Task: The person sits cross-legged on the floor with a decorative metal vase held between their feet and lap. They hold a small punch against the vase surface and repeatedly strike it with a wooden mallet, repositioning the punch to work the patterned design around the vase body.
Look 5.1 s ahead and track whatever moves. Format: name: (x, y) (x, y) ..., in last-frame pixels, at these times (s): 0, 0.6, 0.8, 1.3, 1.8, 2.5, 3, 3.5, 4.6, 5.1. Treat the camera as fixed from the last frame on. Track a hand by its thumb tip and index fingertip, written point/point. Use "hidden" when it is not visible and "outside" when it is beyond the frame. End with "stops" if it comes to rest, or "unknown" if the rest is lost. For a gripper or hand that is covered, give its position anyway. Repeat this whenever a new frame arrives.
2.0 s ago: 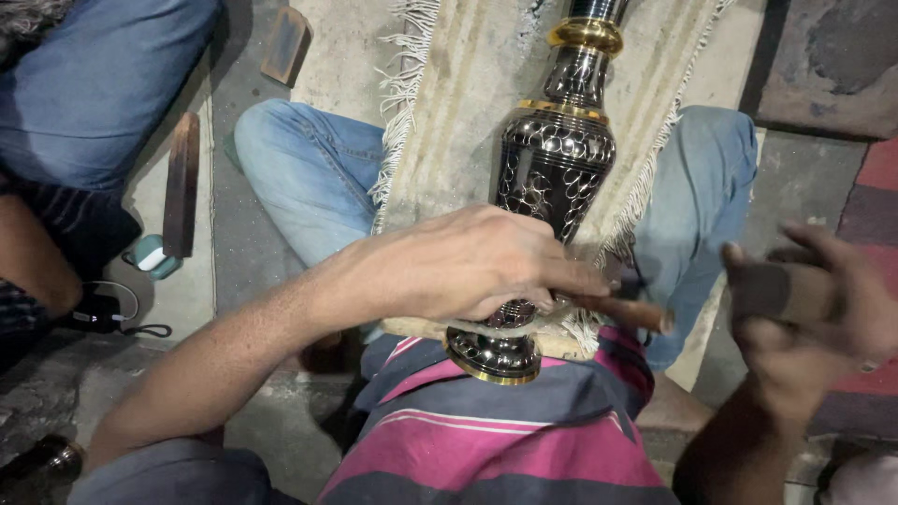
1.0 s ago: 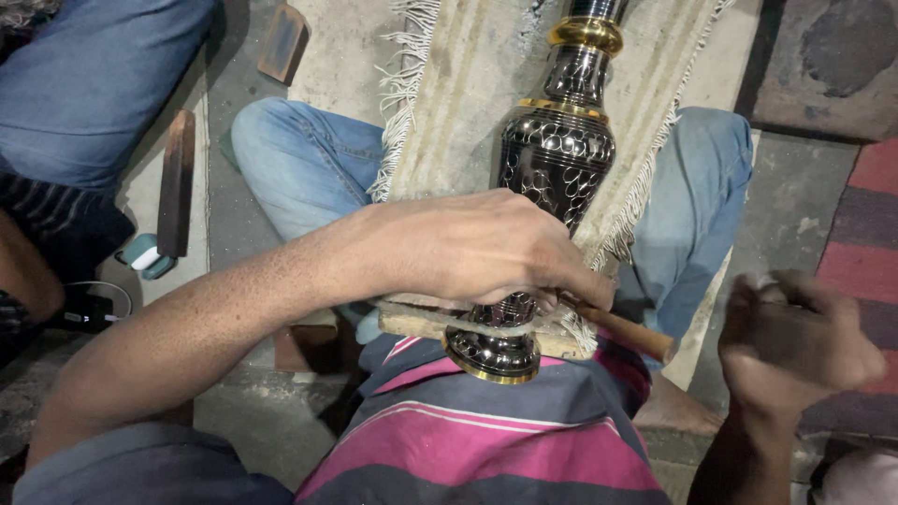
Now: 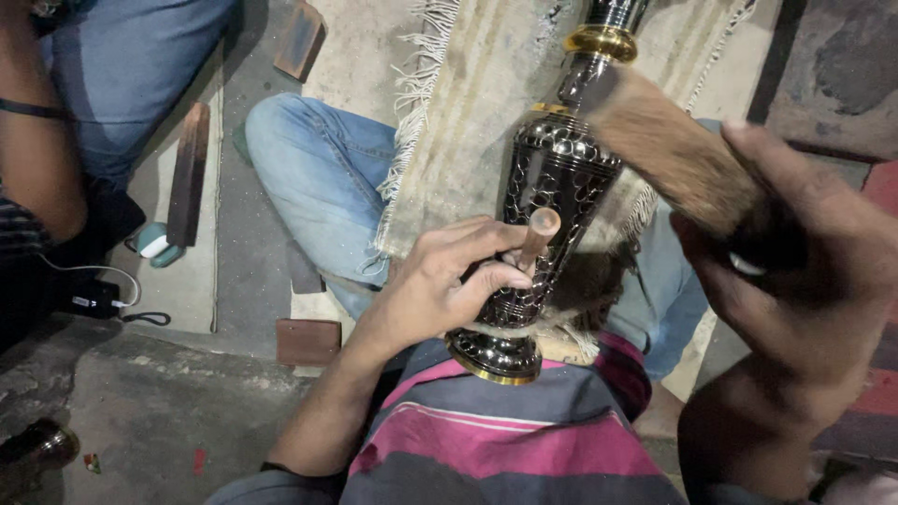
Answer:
small wooden-handled punch: (535, 244) (506, 224) (495, 217) (437, 216) (363, 225) (472, 244) (469, 252) (481, 259) (607, 296) (597, 314)
wooden bar mallet: (695, 171) (587, 111) (595, 84) (743, 162) (792, 256) (636, 171) (486, 182) (507, 160) (717, 266) (758, 315)
left hand: (518, 275)/(527, 240) (507, 258)/(504, 229) (501, 257)/(495, 232) (471, 260)/(455, 215) (441, 294)/(438, 213) (503, 276)/(487, 258) (506, 278)/(485, 263) (513, 282)/(495, 267) (546, 313)/(586, 279) (532, 311)/(584, 298)
right hand: (679, 241)/(745, 137) (653, 179)/(605, 85) (672, 186)/(601, 91) (590, 216)/(626, 173) (695, 306)/(574, 315) (600, 244)/(636, 181) (589, 188)/(545, 86) (616, 214)/(571, 102) (695, 269)/(717, 265) (708, 272)/(763, 270)

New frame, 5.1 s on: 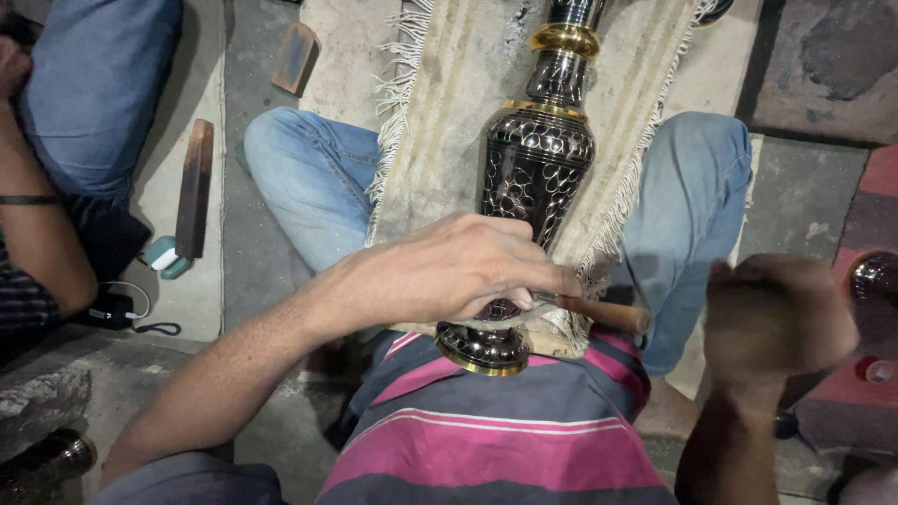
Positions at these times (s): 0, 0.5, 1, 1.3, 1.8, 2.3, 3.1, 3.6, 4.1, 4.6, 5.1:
small wooden-handled punch: (592, 309) (565, 268) (539, 249) (522, 253) (558, 274) (539, 259) (445, 242) (443, 240) (470, 233) (483, 243) (453, 236)
wooden bar mallet: (779, 309) (745, 226) (805, 149) (657, 198) (801, 194) (763, 137) (524, 147) (384, 59) (533, 143) (521, 157) (520, 151)
left hand: (521, 308)/(577, 291) (518, 293)/(538, 260) (509, 283)/(519, 250) (507, 281)/(508, 243) (513, 285)/(541, 257) (506, 282)/(523, 249) (485, 275)/(466, 257) (488, 270)/(465, 252) (492, 269)/(481, 252) (499, 279)/(492, 263) (495, 271)/(476, 256)
right hand: (719, 263)/(782, 258) (719, 253)/(750, 218) (657, 198)/(728, 111) (720, 218)/(726, 177) (720, 209)/(774, 173) (692, 184)/(717, 119) (621, 152)/(574, 84) (559, 125)/(471, 3) (649, 164)/(602, 73) (604, 207)/(570, 99) (628, 166)/(604, 106)

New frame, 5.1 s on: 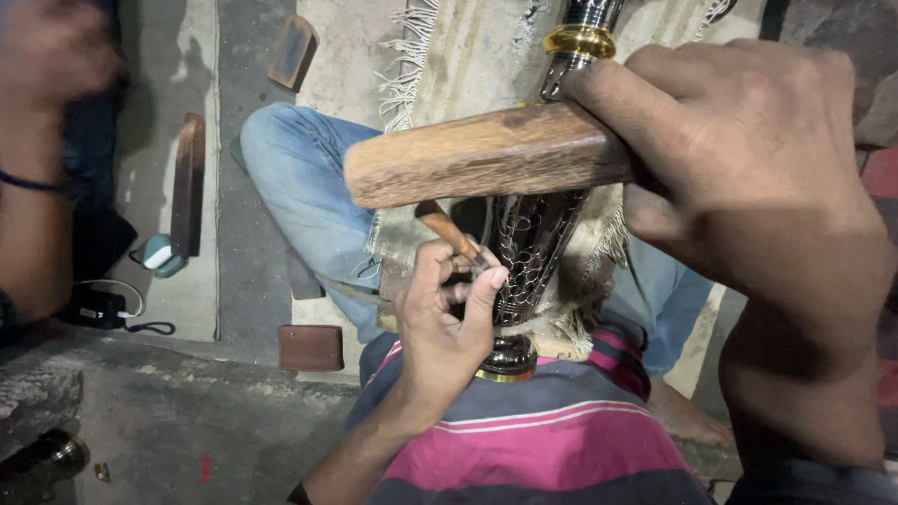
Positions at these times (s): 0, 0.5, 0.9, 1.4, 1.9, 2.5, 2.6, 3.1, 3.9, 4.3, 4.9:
small wooden-handled punch: (453, 236) (489, 239) (535, 241) (565, 258) (591, 277) (538, 242) (515, 237) (494, 228) (520, 250) (542, 243) (401, 195)
wooden bar mallet: (526, 151) (524, 100) (756, 139) (691, 197) (747, 215) (780, 152) (651, 158) (563, 130) (601, 183) (761, 132) (725, 120)
left hand: (496, 273)/(477, 257) (506, 269)/(491, 245) (515, 278)/(517, 249) (527, 288)/(539, 247) (533, 288)/(564, 256) (515, 277)/(519, 242) (509, 274)/(509, 239) (504, 270)/(493, 247) (512, 281)/(510, 248) (518, 284)/(519, 251) (439, 241)/(423, 200)
right hand: (637, 169)/(615, 107) (643, 160)/(571, 60) (678, 198)/(685, 129) (740, 228)/(756, 184) (723, 216)/(752, 185) (717, 214)/(726, 148) (709, 212)/(705, 141) (627, 191)/(615, 111) (671, 197)/(669, 113) (700, 215)/(684, 119) (651, 185)/(697, 151)

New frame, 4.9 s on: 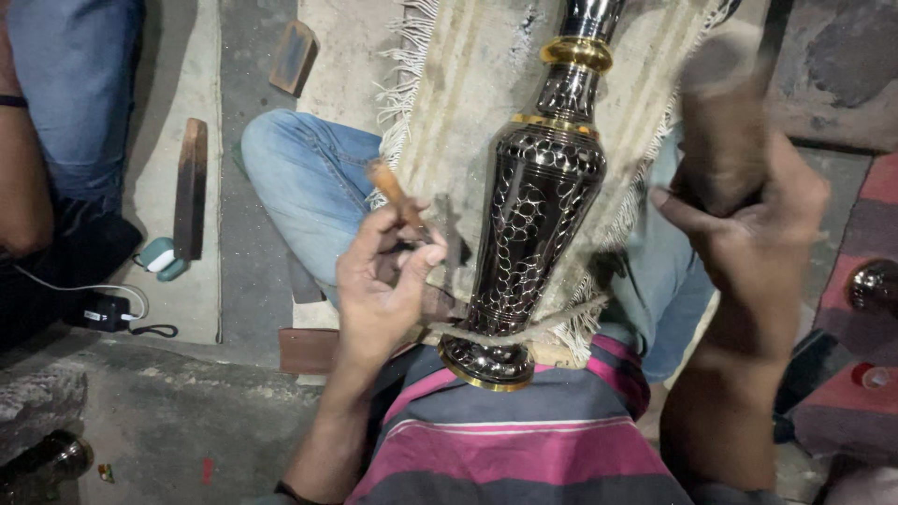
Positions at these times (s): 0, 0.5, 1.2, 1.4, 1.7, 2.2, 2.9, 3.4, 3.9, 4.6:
small wooden-handled punch: (403, 203) (563, 193) (629, 272) (623, 271) (586, 221) (481, 193) (495, 193) (455, 198) (461, 220) (558, 207)
wooden bar mallet: (724, 133) (760, 149) (867, 295) (864, 273) (711, 172) (540, 89) (522, 84) (523, 92) (592, 109) (685, 131)
black and gold engraved metal vase: (543, 185) (549, 161) (556, 184) stops
left hand: (440, 249)/(424, 209) (538, 242)/(548, 188) (549, 248)/(616, 242) (542, 253)/(604, 239) (538, 247)/(557, 210) (506, 234)/(497, 211) (506, 239)/(499, 211) (506, 236)/(478, 213) (505, 236)/(475, 219) (530, 245)/(535, 205)
right hand: (650, 197)/(696, 163) (618, 218)/(652, 195) (787, 257)/(838, 245) (770, 249)/(828, 223) (754, 243)/(764, 177) (661, 110)/(635, 34) (707, 168)/(668, 70) (687, 135)/(632, 33) unknown

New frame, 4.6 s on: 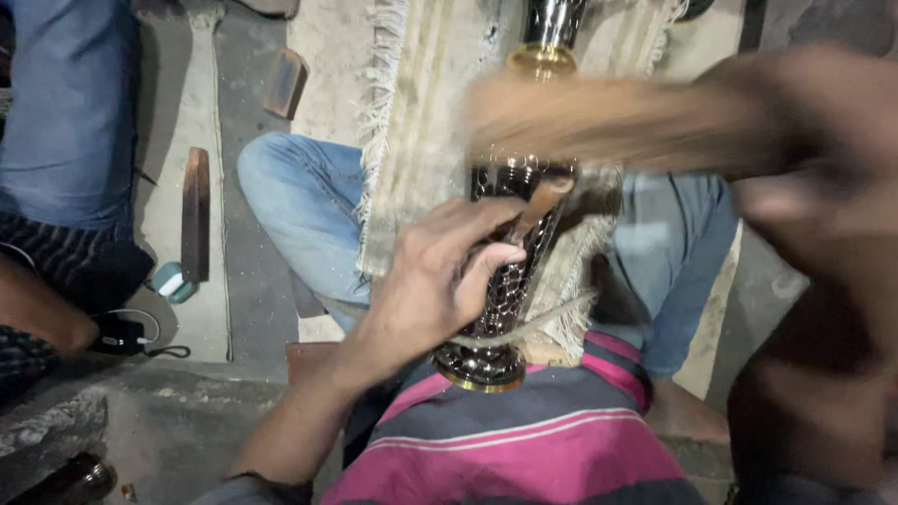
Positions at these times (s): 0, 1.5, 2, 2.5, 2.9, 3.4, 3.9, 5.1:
small wooden-handled punch: (537, 208) (598, 233) (476, 189) (447, 210) (485, 220) (588, 221) (637, 277) (595, 225)
wooden bar mallet: (652, 126) (830, 215) (605, 43) (382, 51) (511, 147) (769, 212) (770, 316) (822, 225)
left hand: (513, 246)/(515, 207) (537, 251)/(568, 221) (501, 234)/(491, 213) (495, 239)/(468, 215) (504, 239)/(491, 220) (536, 254)/(550, 218) (549, 250)/(600, 245) (532, 244)/(563, 218)
right hand: (677, 182)/(703, 111) (719, 233)/(785, 202) (694, 163)/(671, 51) (656, 122)/(587, 19) (665, 166)/(607, 93) (721, 227)/(740, 184) (646, 290)/(703, 261) (726, 232)/(780, 214)

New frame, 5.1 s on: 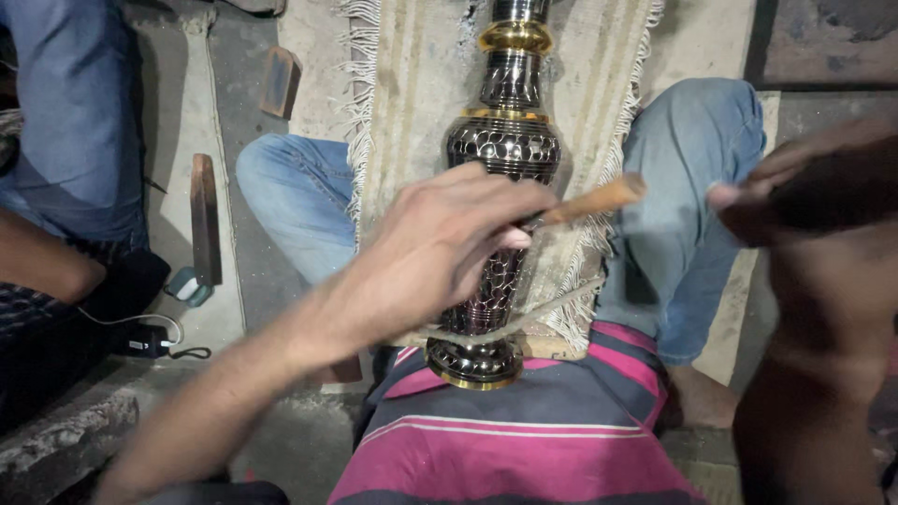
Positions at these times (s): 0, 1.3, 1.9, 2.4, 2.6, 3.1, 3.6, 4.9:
small wooden-handled punch: (582, 206) (435, 218) (462, 223) (601, 224) (609, 242) (394, 117) (438, 175) (624, 304)
wooden bar mallet: (835, 189) (429, 130) (486, 153) (805, 157) (800, 219) (676, 51) hidden (819, 293)
left hand: (518, 230)/(548, 201) (476, 235)/(455, 209) (487, 241)/(480, 213) (498, 256)/(556, 215) (503, 258)/(576, 220) (453, 189)/(444, 157) (474, 227)/(468, 206) (551, 261)/(609, 269)
right hand: (729, 204)/(789, 179) (574, 160)/(577, 20) (643, 149)/(636, 61) (669, 182)/(699, 172) (663, 201)/(710, 199) (628, 117)/(689, 62) unknown

